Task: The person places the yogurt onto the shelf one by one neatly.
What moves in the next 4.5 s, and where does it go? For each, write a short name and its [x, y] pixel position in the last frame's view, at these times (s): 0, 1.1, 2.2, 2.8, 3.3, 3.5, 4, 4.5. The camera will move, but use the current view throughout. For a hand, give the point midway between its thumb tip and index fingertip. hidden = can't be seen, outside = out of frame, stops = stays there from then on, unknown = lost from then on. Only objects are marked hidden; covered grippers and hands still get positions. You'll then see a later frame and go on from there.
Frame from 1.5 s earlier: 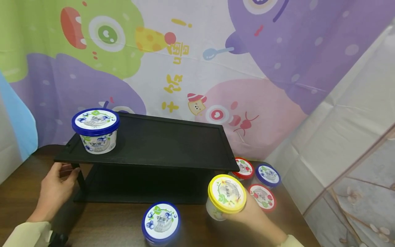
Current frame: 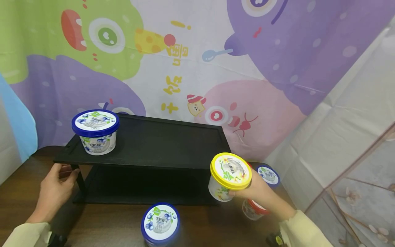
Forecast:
yogurt tub with yellow lid: [229, 176] [225, 158] [215, 150] [213, 148] [209, 146] [208, 145] [203, 144] [199, 144]
right hand: [225, 174] [221, 159] [213, 148] [211, 147] [207, 147] [205, 146] [201, 145] [197, 145]

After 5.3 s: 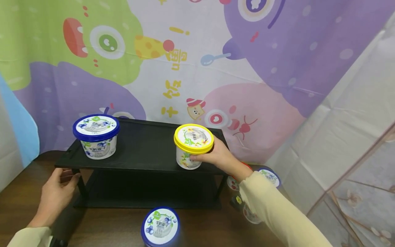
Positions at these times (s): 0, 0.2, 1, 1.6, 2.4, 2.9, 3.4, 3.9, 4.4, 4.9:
yogurt tub with yellow lid: [193, 146] [190, 145] [183, 144] [179, 145] [172, 142] [165, 140] [162, 139] [159, 140] [156, 139] [152, 138]
right hand: [191, 145] [189, 144] [182, 143] [178, 143] [172, 141] [165, 140] [162, 139] [159, 138] [156, 138] [153, 137]

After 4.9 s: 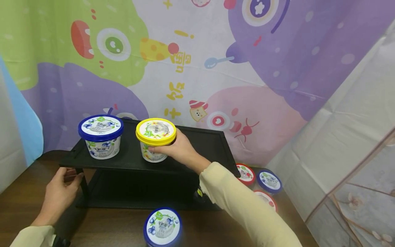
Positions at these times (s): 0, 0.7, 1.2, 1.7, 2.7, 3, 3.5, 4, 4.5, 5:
yogurt tub with yellow lid: [156, 139] [152, 139] [150, 138] [147, 138] [142, 139] stops
right hand: [157, 137] [152, 136] [150, 135] [148, 135] [141, 137] [141, 137] [141, 139] [142, 139] [142, 140] [153, 141]

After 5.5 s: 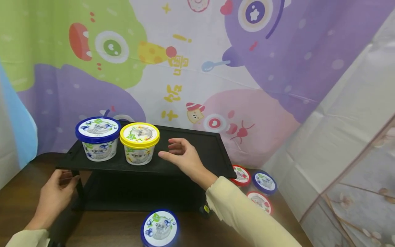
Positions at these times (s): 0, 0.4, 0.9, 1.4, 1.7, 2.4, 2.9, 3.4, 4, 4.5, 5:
right hand: [165, 146] [179, 151] [190, 158] [198, 165] [200, 172] [196, 189] [189, 200] [180, 213] [170, 223] [167, 225] [164, 225]

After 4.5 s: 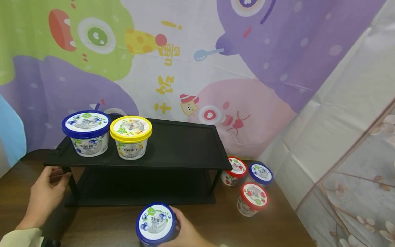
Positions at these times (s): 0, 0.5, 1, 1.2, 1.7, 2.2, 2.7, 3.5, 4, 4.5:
yogurt tub with blue lid: [156, 225] [156, 226] [157, 226] [161, 225] [177, 212] [194, 199] [209, 184] [228, 162] [236, 150] [233, 146]
right hand: [163, 219] [160, 220] [159, 220] [162, 219] [177, 207] [193, 195] [207, 181] [225, 159] [231, 148] [230, 145]

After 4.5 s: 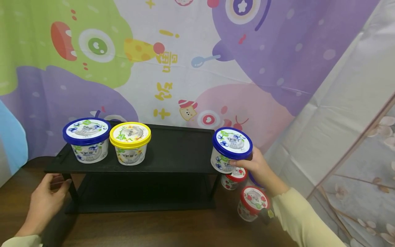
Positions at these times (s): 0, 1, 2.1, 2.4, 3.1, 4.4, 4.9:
yogurt tub with blue lid: [231, 150] [225, 146] [215, 145] [213, 144] [204, 143] [195, 144] [190, 144]
right hand: [228, 148] [223, 145] [213, 143] [210, 142] [202, 140] [194, 140] [189, 141]

